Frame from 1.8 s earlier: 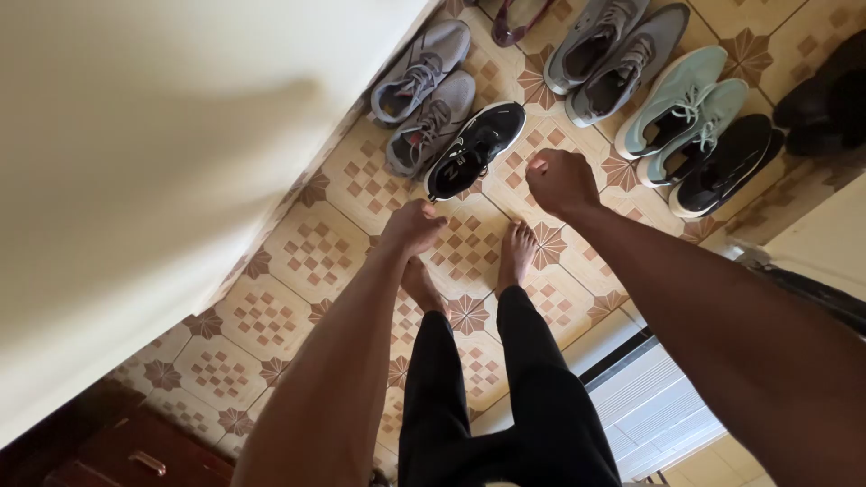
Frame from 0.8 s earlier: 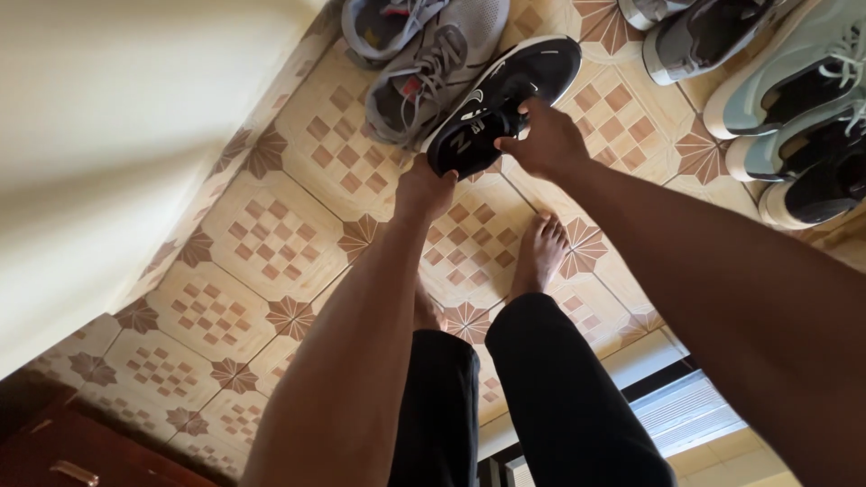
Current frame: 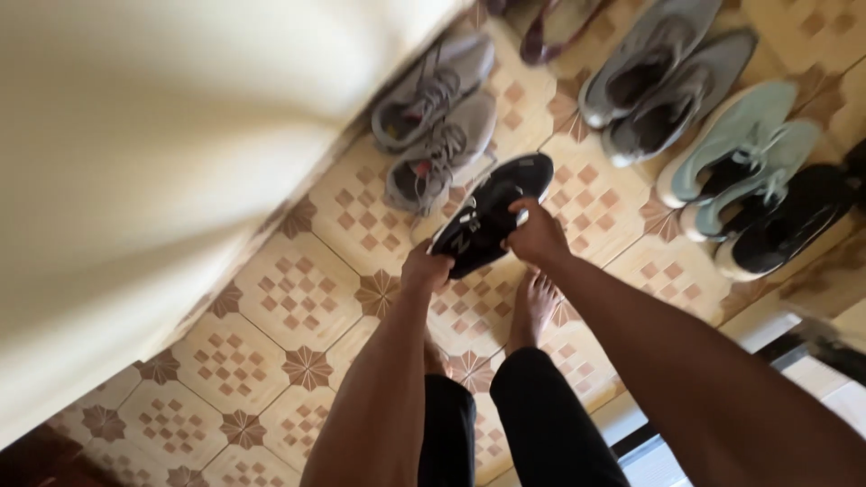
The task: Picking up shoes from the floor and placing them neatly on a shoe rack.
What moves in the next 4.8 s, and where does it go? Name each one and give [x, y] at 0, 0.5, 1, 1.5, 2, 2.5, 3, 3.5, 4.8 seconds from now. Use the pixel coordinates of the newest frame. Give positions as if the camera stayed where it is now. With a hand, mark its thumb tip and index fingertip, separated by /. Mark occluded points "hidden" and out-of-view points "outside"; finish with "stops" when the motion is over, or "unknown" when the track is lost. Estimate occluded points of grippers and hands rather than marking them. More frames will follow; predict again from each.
black sneaker with white sole: [490, 214] [496, 248] [459, 349] outside hidden hidden hidden hidden outside
left hand: [453, 261]/[434, 240] [402, 291]/[402, 244] [314, 377]/[304, 316] outside/[210, 469] unknown
right hand: [503, 244]/[514, 212] [581, 196]/[618, 135] [619, 262]/[631, 203] [795, 447]/[793, 355] outside unknown

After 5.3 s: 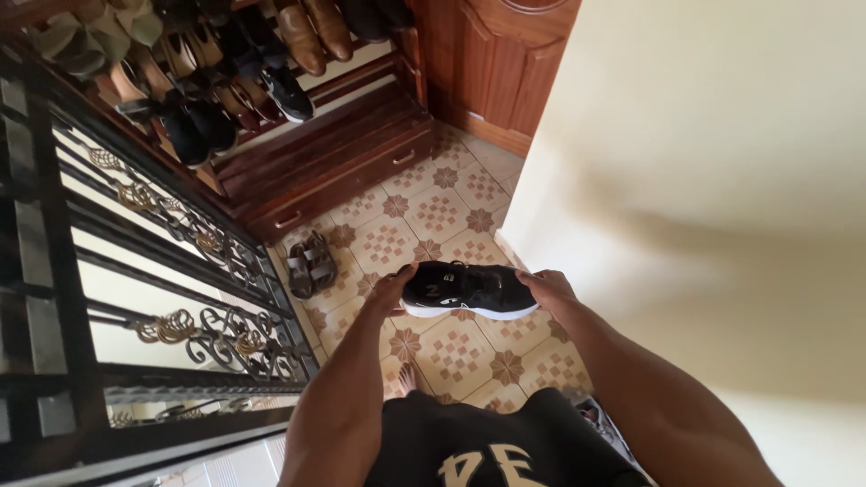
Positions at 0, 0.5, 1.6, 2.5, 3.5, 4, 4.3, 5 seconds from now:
black sneaker with white sole: [468, 289] [438, 260] [385, 200] [383, 156] [337, 124] [338, 117] [342, 115] [351, 107]
left hand: [414, 264]/[408, 276] [387, 229]/[389, 240] [334, 181]/[333, 196] [334, 148]/[327, 167] [307, 99]/[295, 96] [324, 105]/[327, 117] [328, 111]/[334, 119] [339, 94]/[334, 106]
right hand: [517, 272]/[527, 285] [483, 248]/[495, 267] [424, 180]/[440, 197] [407, 129]/[425, 134] [365, 137]/[371, 137] [366, 134]/[373, 139] [367, 132]/[376, 134] [381, 130]/[387, 132]

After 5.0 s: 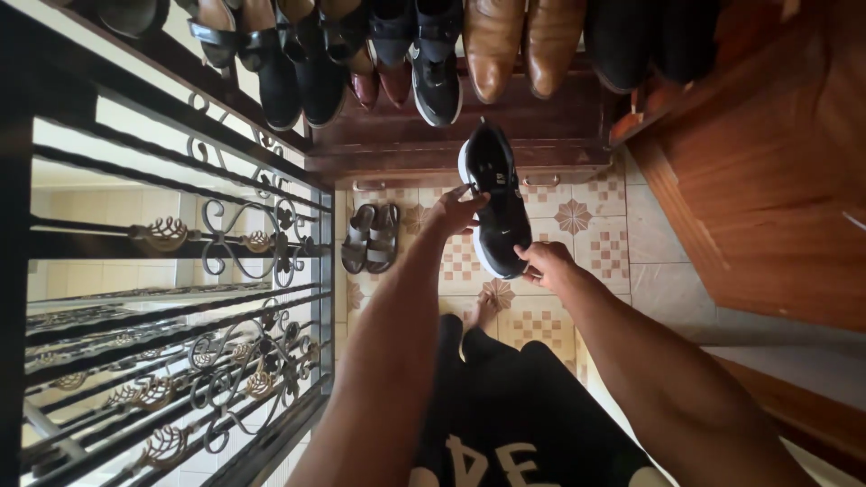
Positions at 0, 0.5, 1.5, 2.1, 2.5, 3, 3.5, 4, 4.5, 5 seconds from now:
black sneaker with white sole: [495, 199] [502, 180] [497, 121] [498, 122] [494, 111] [490, 112] stops
left hand: [487, 196]/[473, 185] [488, 185]/[474, 165] [474, 135]/[477, 97] [484, 119]/[478, 83] [485, 108]/[478, 72] [485, 107]/[476, 74] [479, 119]/[464, 91] [466, 180]/[446, 154] [481, 183]/[474, 158] [481, 193]/[480, 184]
right hand: [516, 247]/[523, 249] [520, 230]/[526, 230] [504, 149]/[512, 149] [511, 122]/[518, 120] [510, 103]/[518, 103] [499, 97]/[512, 94] [488, 120]/[509, 93] [529, 191]/[555, 170] [537, 210]/[561, 185] [528, 219]/[550, 188]

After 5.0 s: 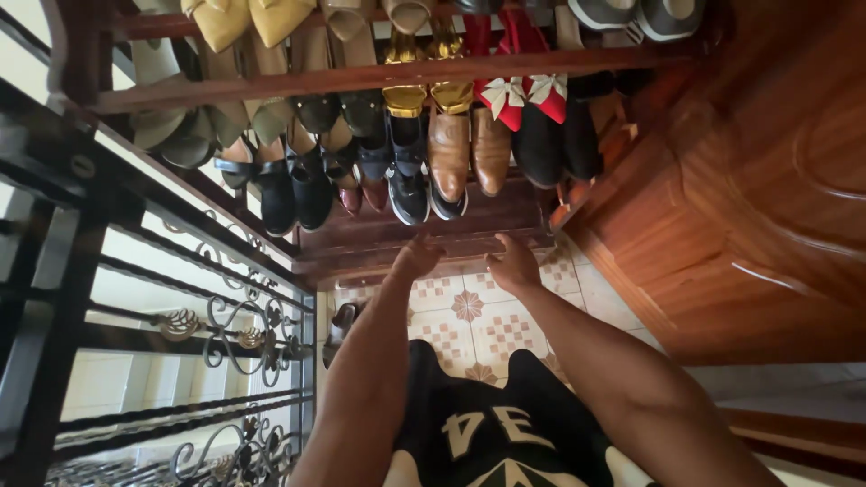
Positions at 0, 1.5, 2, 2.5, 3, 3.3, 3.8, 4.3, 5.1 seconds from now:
left hand: [448, 254]/[447, 248] [430, 255]/[419, 244] [413, 240]/[414, 234] [429, 230]/[424, 216] [455, 249]/[460, 235] [472, 261]/[474, 256] [495, 285]/[495, 270] [505, 318]/[507, 300] [436, 253]/[441, 241]
right hand: [485, 255]/[498, 234] [501, 255]/[516, 232] [472, 245]/[491, 228] [479, 255]/[506, 237] [504, 292]/[532, 281] [510, 309]/[541, 300] [533, 343]/[567, 336] [541, 382]/[575, 378] [497, 301]/[514, 295]

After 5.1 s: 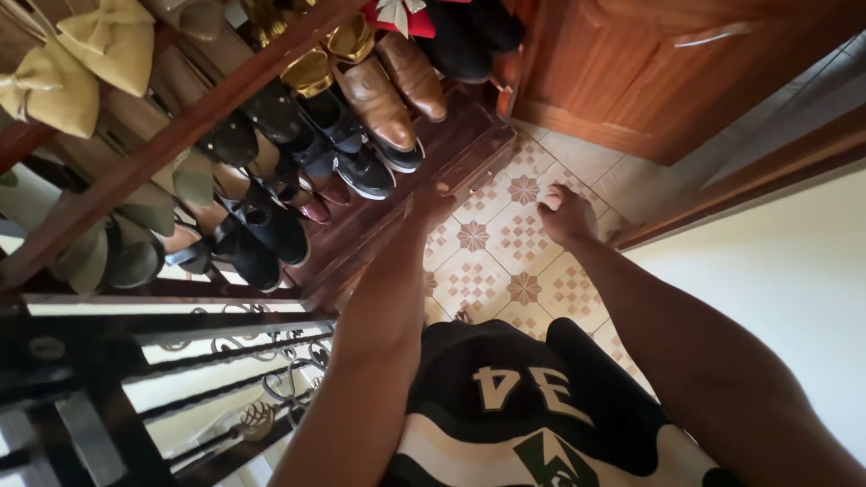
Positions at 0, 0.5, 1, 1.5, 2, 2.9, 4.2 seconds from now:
black sneaker with white sole: [401, 154] [401, 154] [401, 154] [401, 154] [407, 152] [426, 143] [481, 93]
black sneaker with white sole: [363, 170] [363, 170] [363, 170] [363, 170] [367, 164] [382, 158] [453, 109]
left hand: [451, 200]/[446, 188] [428, 178]/[428, 177] [394, 180]/[378, 176] [387, 184]/[357, 184] [389, 173]/[355, 172] [397, 169]/[375, 178] [451, 111]/[428, 114]
right hand: [538, 204]/[548, 189] [520, 192]/[524, 191] [481, 166]/[488, 158] [440, 142]/[455, 133] [424, 148]/[433, 143] [432, 147]/[433, 140] [495, 94]/[497, 85]

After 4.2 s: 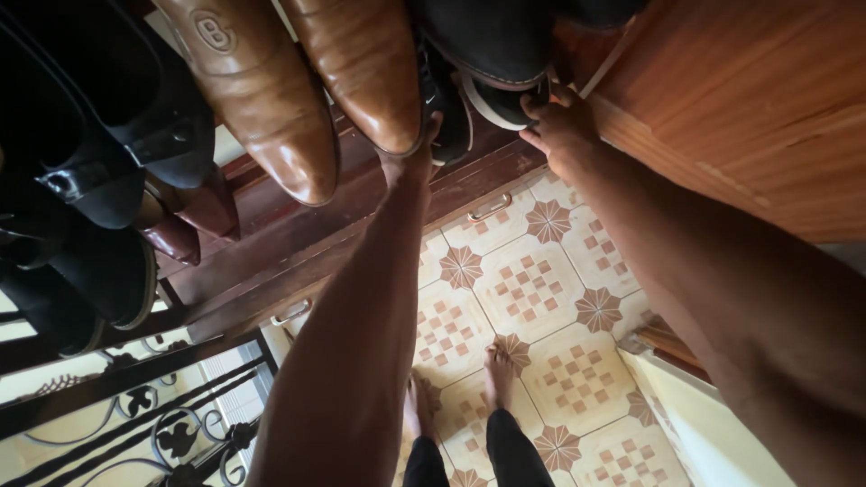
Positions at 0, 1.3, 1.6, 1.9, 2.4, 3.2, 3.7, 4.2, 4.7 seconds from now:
black sneaker with white sole: [503, 97] [522, 97] [487, 108] [491, 100] [544, 90] [538, 96] [469, 113] [327, 198] [325, 194]
black sneaker with white sole: [445, 111] [449, 104] [439, 131] [443, 121] [465, 96] [468, 103] [394, 154] [247, 204] [226, 205]
left hand: [438, 117]/[398, 108] [450, 114]/[409, 110] [440, 117]/[390, 111] [439, 121]/[382, 112] [467, 103]/[420, 100] [462, 103]/[434, 100] [394, 176]/[367, 150] [262, 210]/[249, 193] [285, 206]/[297, 214]
right hand: [531, 103]/[540, 81] [555, 88]/[547, 78] [522, 103]/[528, 86] [528, 100]/[528, 82] [557, 82]/[566, 82] [556, 86]/[566, 74] [504, 121]/[508, 101] [368, 194]/[382, 159] [363, 186]/[383, 167]

